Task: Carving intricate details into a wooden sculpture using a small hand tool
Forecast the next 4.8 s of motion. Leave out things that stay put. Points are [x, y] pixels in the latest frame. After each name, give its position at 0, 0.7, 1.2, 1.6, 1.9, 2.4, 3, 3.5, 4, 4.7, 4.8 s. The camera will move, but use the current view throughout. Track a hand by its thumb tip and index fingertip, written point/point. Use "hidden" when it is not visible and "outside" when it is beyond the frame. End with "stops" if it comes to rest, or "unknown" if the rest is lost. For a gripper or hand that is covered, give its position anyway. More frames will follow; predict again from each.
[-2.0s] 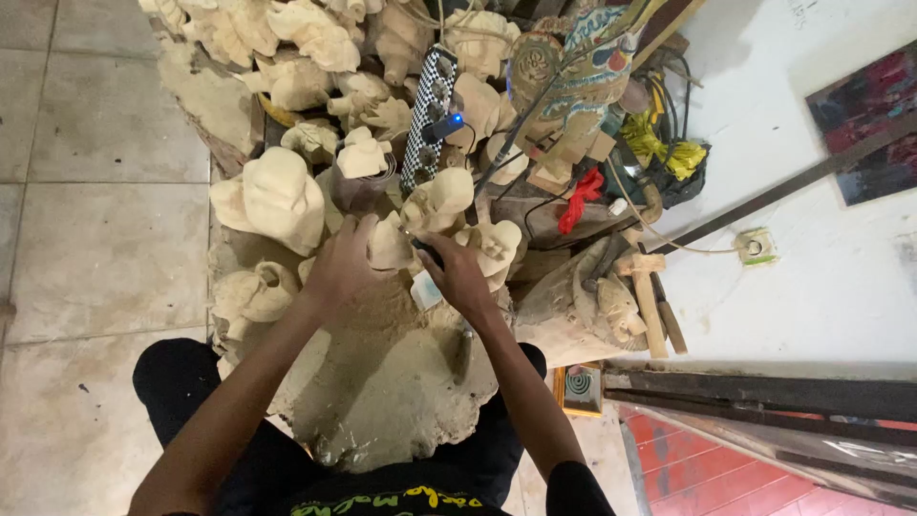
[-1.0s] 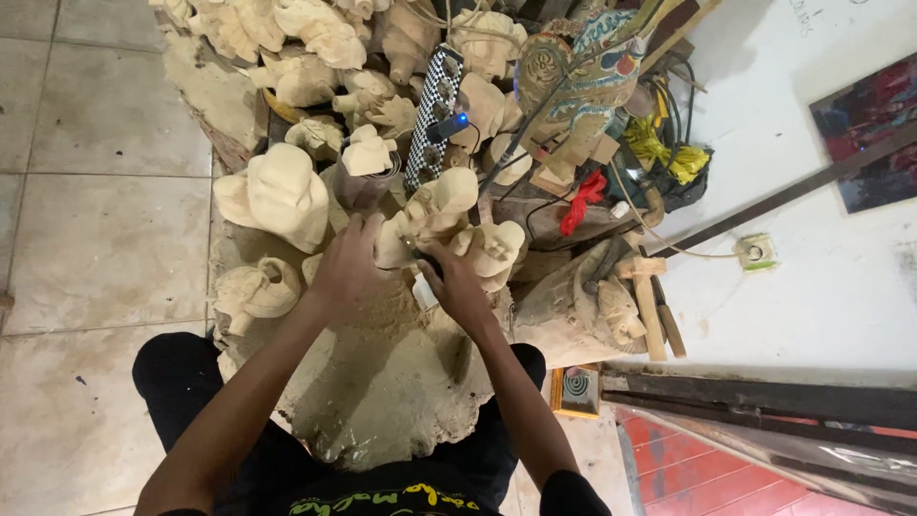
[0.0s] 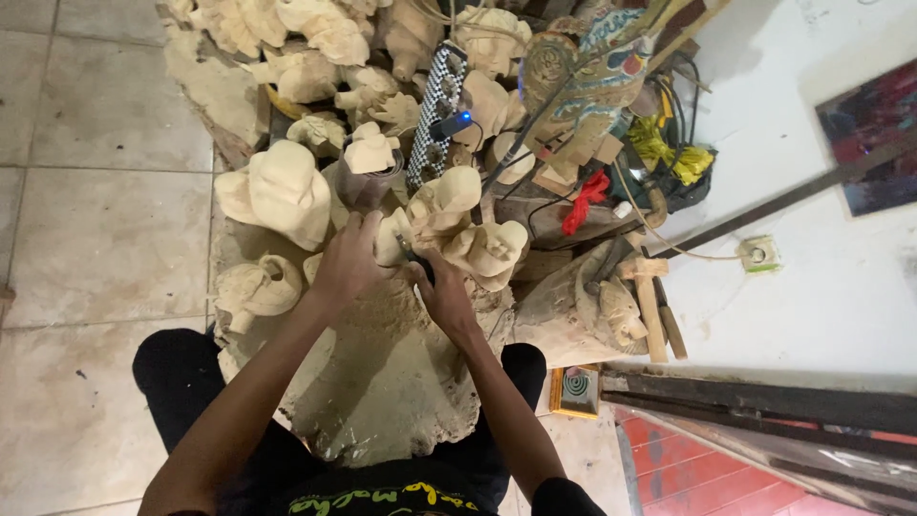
black rotary carving tool: [420, 262] [420, 261] [428, 255] [439, 247] [449, 244] [451, 246] [446, 236] [437, 247] [423, 254] stops
left hand: [401, 271]/[383, 220] [402, 278]/[385, 223] [401, 274]/[388, 218] [399, 268]/[384, 221] [388, 261]/[383, 217] [400, 269]/[382, 223] [399, 268]/[381, 223] [399, 269]/[382, 225] [391, 261]/[373, 216] [387, 260]/[375, 219] [383, 258]/[376, 222]
right hand: [413, 260]/[413, 257] [414, 260]/[412, 256] [420, 255]/[423, 245] [428, 255]/[433, 226] [434, 248]/[443, 231] [440, 270]/[441, 230] [446, 272]/[451, 210] [430, 264]/[431, 236] [418, 261]/[423, 247] [417, 264]/[416, 263] [419, 262]/[416, 256]

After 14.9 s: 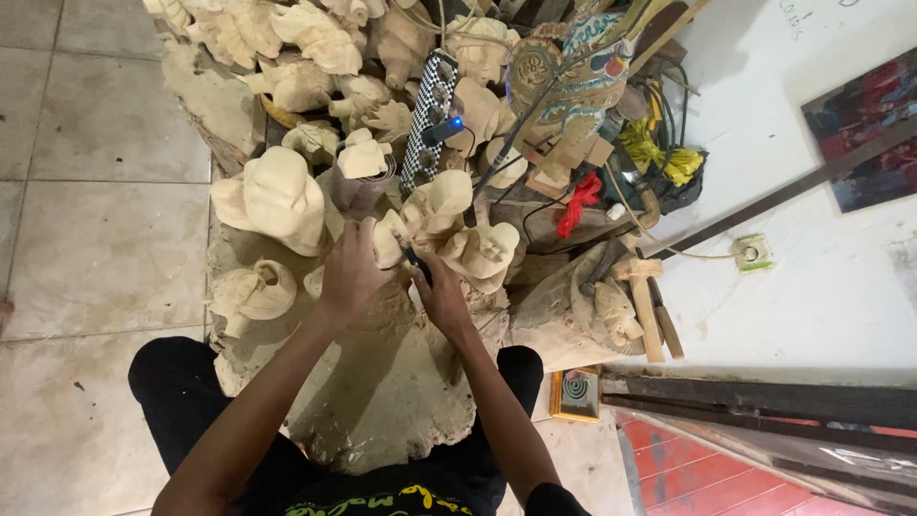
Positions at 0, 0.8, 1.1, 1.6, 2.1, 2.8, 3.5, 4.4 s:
left hand: [391, 268]/[373, 221] [390, 265]/[368, 223] [397, 265]/[372, 221] [390, 266]/[371, 223] [394, 268]/[372, 223] [395, 263]/[375, 222] [373, 256]/[370, 222] [376, 260]/[367, 223]

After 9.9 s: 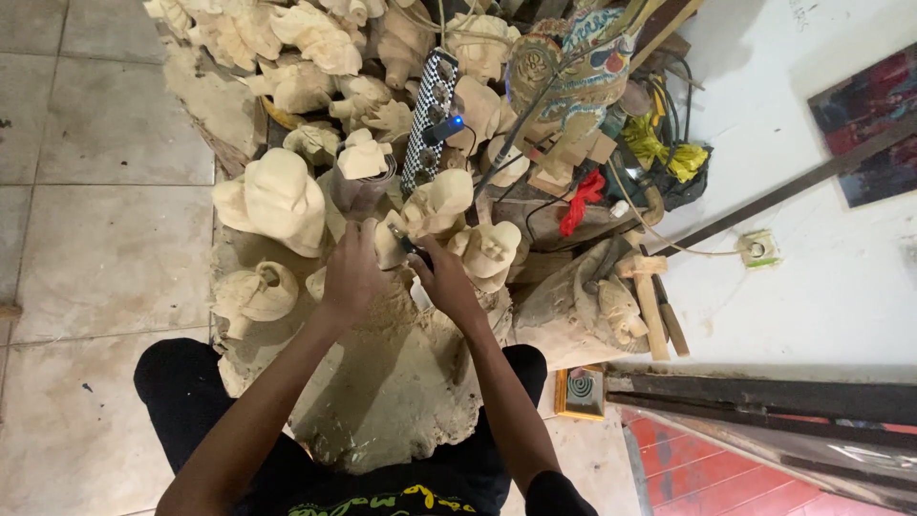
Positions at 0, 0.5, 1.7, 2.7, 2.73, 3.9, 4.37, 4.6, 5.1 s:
black rotary carving tool: [414, 249] [415, 257] [414, 256] [414, 250] [414, 252] [420, 262] stops
left hand: [395, 265]/[374, 225] [375, 252]/[370, 222] [375, 249]/[370, 221] [377, 255]/[369, 226] [383, 258]/[370, 226] [384, 265]/[369, 223] [395, 266]/[366, 221] stops
right hand: [406, 253]/[408, 245] [407, 261]/[407, 252] [404, 263]/[407, 253] [406, 257]/[410, 247] [404, 259]/[408, 248] [413, 266]/[415, 259] [414, 268]/[418, 264] [414, 271]/[418, 267] [414, 264]/[418, 256]

